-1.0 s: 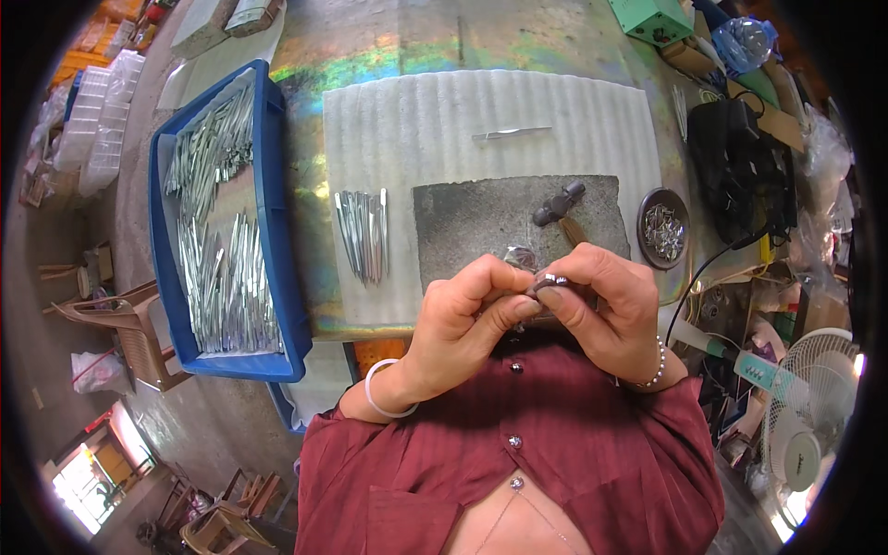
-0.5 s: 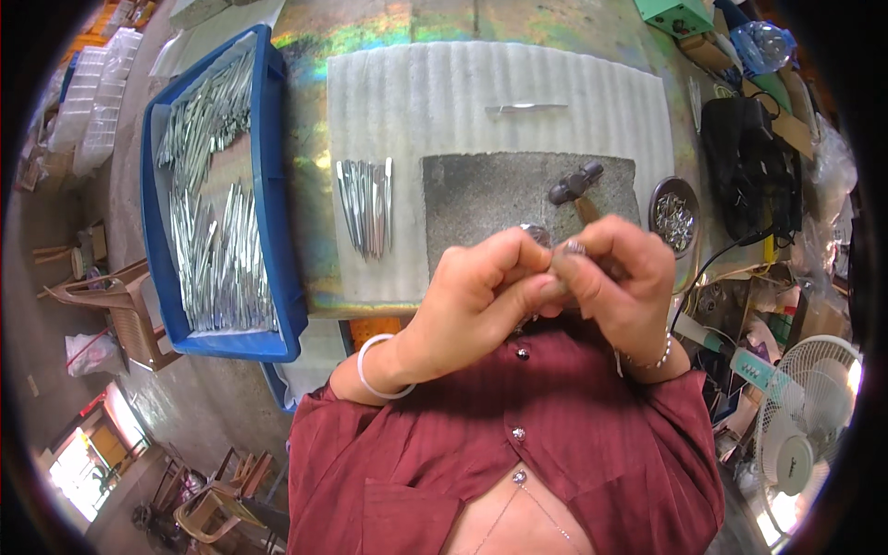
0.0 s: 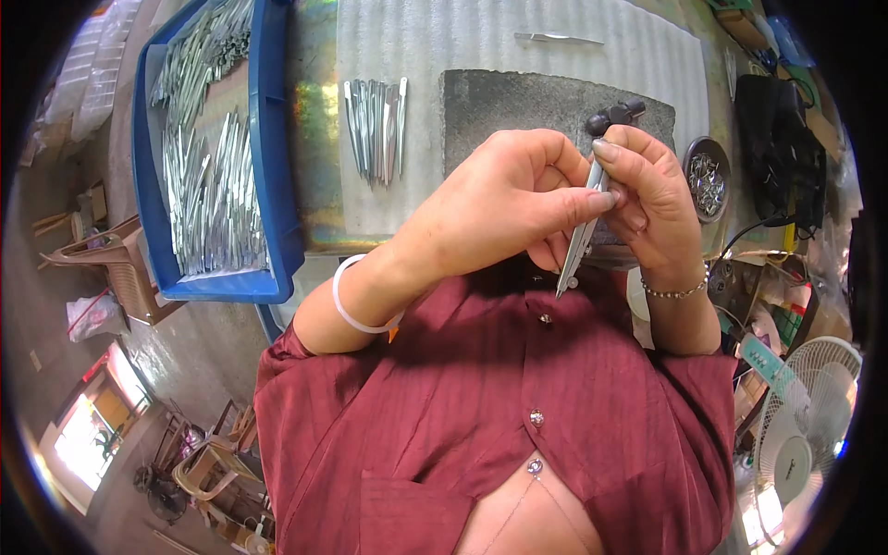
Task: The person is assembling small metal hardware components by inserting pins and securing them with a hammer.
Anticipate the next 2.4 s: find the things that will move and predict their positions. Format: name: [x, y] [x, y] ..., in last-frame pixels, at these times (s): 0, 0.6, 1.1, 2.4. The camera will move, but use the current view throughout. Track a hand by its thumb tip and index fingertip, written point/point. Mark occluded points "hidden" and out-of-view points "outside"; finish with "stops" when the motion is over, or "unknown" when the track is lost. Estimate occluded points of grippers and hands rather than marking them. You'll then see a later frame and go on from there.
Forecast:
wooden-handled hammer: [615, 119] [615, 119] [615, 119] [658, 163]
flat silver metal strip assembly: [581, 229] [583, 232] [495, 182] [516, 174]
left hand: [608, 199]/[589, 198] [609, 201]/[590, 199] [506, 190]/[498, 163] [554, 188]/[558, 180]
right hand: [609, 144]/[620, 174] [607, 145]/[616, 177] [688, 47]/[689, 57] [645, 211]/[648, 168]

